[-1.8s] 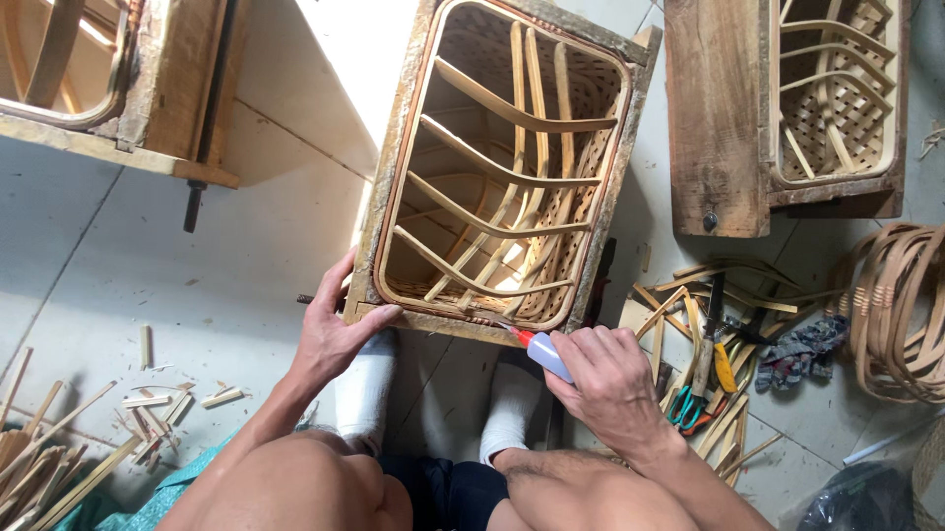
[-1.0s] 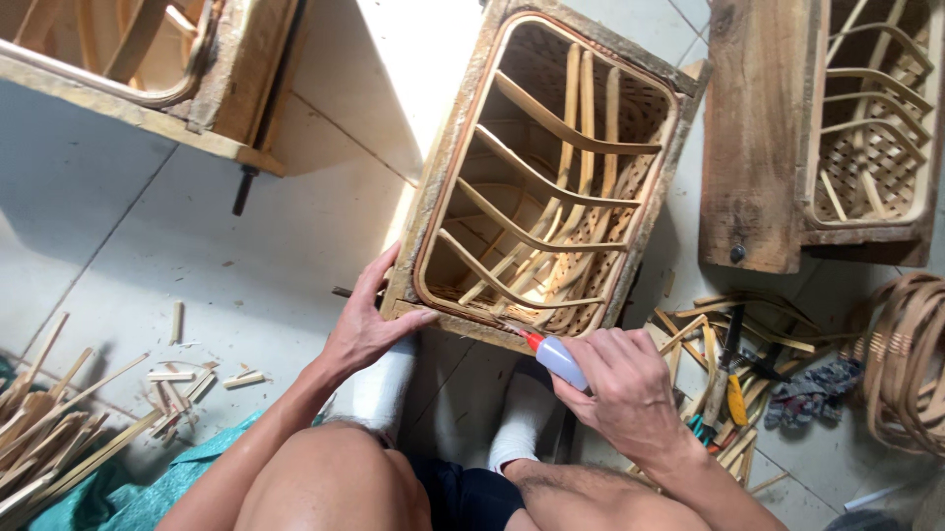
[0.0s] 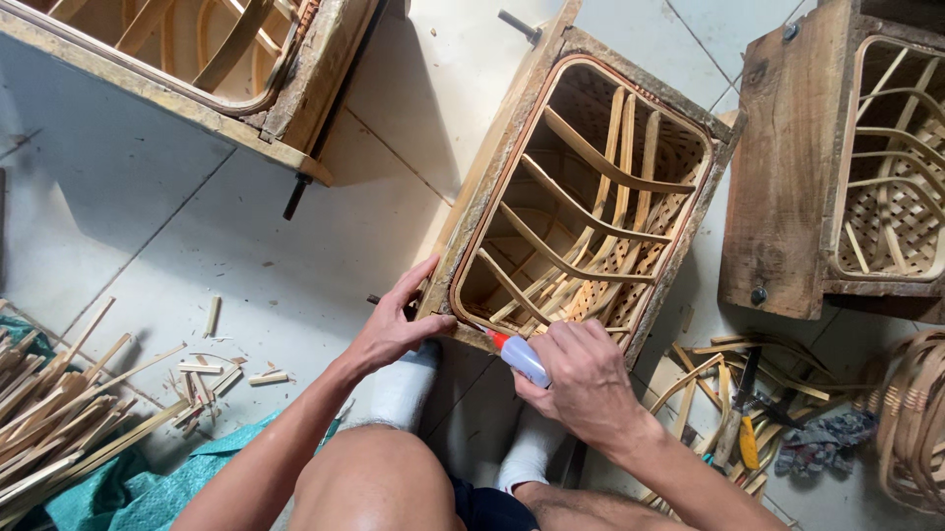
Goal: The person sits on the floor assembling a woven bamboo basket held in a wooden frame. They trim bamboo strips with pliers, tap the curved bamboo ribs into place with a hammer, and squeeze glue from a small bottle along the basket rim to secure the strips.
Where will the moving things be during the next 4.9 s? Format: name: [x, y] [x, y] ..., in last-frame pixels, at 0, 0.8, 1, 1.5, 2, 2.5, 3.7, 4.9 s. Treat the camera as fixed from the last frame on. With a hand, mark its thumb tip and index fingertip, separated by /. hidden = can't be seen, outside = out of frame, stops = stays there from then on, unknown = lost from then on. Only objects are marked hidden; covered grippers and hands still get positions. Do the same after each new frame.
small glue bottle with red nozzle: [523, 358] [503, 241] [501, 238] [522, 195] [550, 152] [583, 104] [592, 55] [646, 96]
left hand: [445, 321]/[437, 256] [447, 297]/[445, 261] [447, 297]/[447, 260] [446, 301]/[444, 264] [443, 303]/[442, 265] [441, 307]/[441, 268] [431, 319]/[430, 272] [443, 381]/[444, 361]
right hand: [525, 369]/[536, 350] [524, 241]/[503, 213] [518, 227]/[504, 203] [540, 183]/[522, 167] [571, 135]/[550, 123] [604, 88]/[583, 75] [614, 33]/[601, 28] [650, 116]/[664, 84]

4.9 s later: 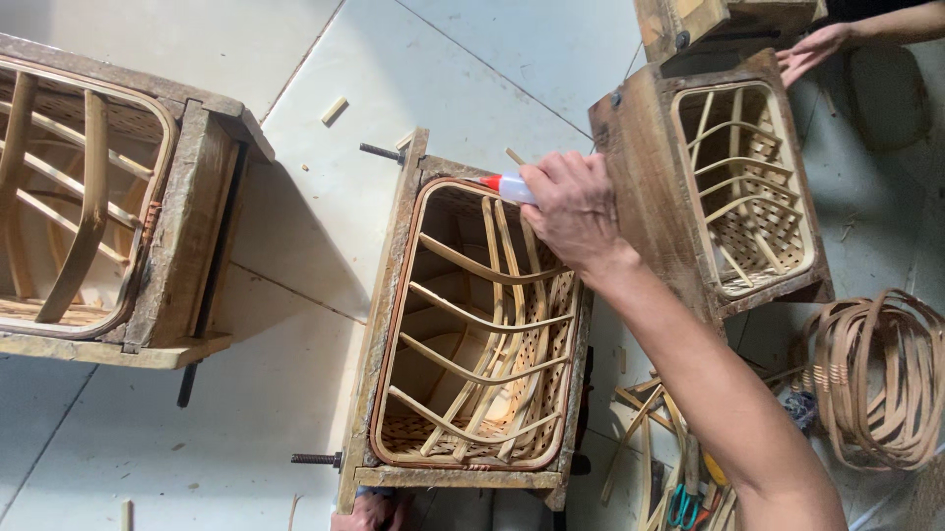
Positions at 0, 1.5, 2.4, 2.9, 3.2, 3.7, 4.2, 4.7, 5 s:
small glue bottle with red nozzle: [515, 189] [568, 215] [595, 222] [581, 310] [576, 313] [579, 351] [578, 362] [567, 412] [570, 466]
left hand: [407, 493]/[403, 472] [393, 488]/[384, 495] [392, 482]/[380, 486] [393, 478]/[375, 495] [393, 479]/[380, 492] [390, 485]/[383, 495] [397, 485]/[379, 502] [398, 483]/[380, 501] [382, 481]/[378, 493]
right hand: [525, 204]/[526, 178] [575, 225]/[586, 210] [605, 232]/[611, 219] [588, 308]/[567, 309] [584, 307]/[565, 315] [588, 341]/[567, 347] [589, 357]/[568, 361] [575, 410]/[555, 415] [578, 462]/[555, 455]

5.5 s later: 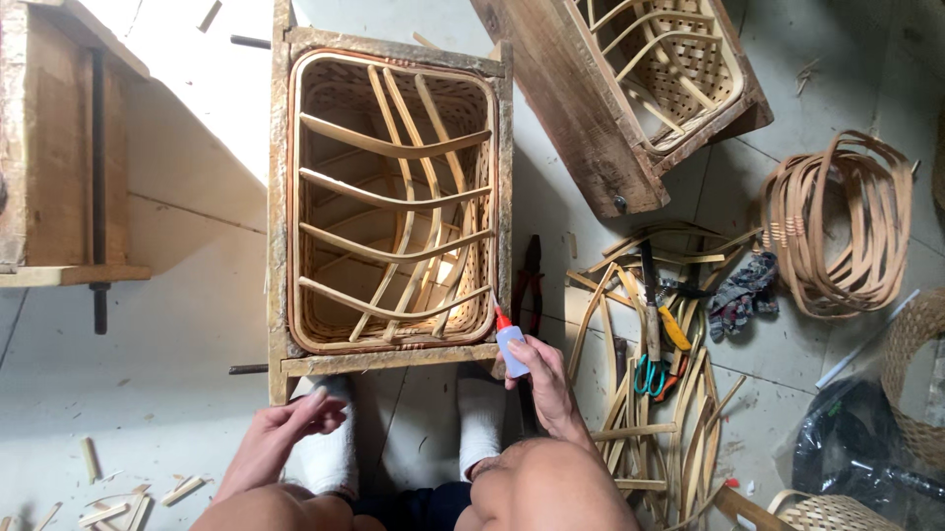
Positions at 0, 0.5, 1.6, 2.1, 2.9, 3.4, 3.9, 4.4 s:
small glue bottle with red nozzle: [512, 350] [514, 362] [508, 360] [480, 358] [440, 356] [417, 356] [384, 278] [325, 259]
left hand: [320, 395]/[341, 413] [336, 381]/[367, 394] [324, 368]/[280, 314] [333, 368]/[282, 320] [342, 367]/[290, 322] [348, 365]/[295, 322] [347, 361]/[300, 320] [349, 363]/[303, 321]
right hand: [516, 345]/[500, 353] [521, 356]/[504, 369] [516, 376]/[511, 338] [486, 370]/[476, 338] [453, 375]/[441, 339] [429, 372]/[417, 340] [404, 280]/[375, 254] [345, 244]/[312, 231]

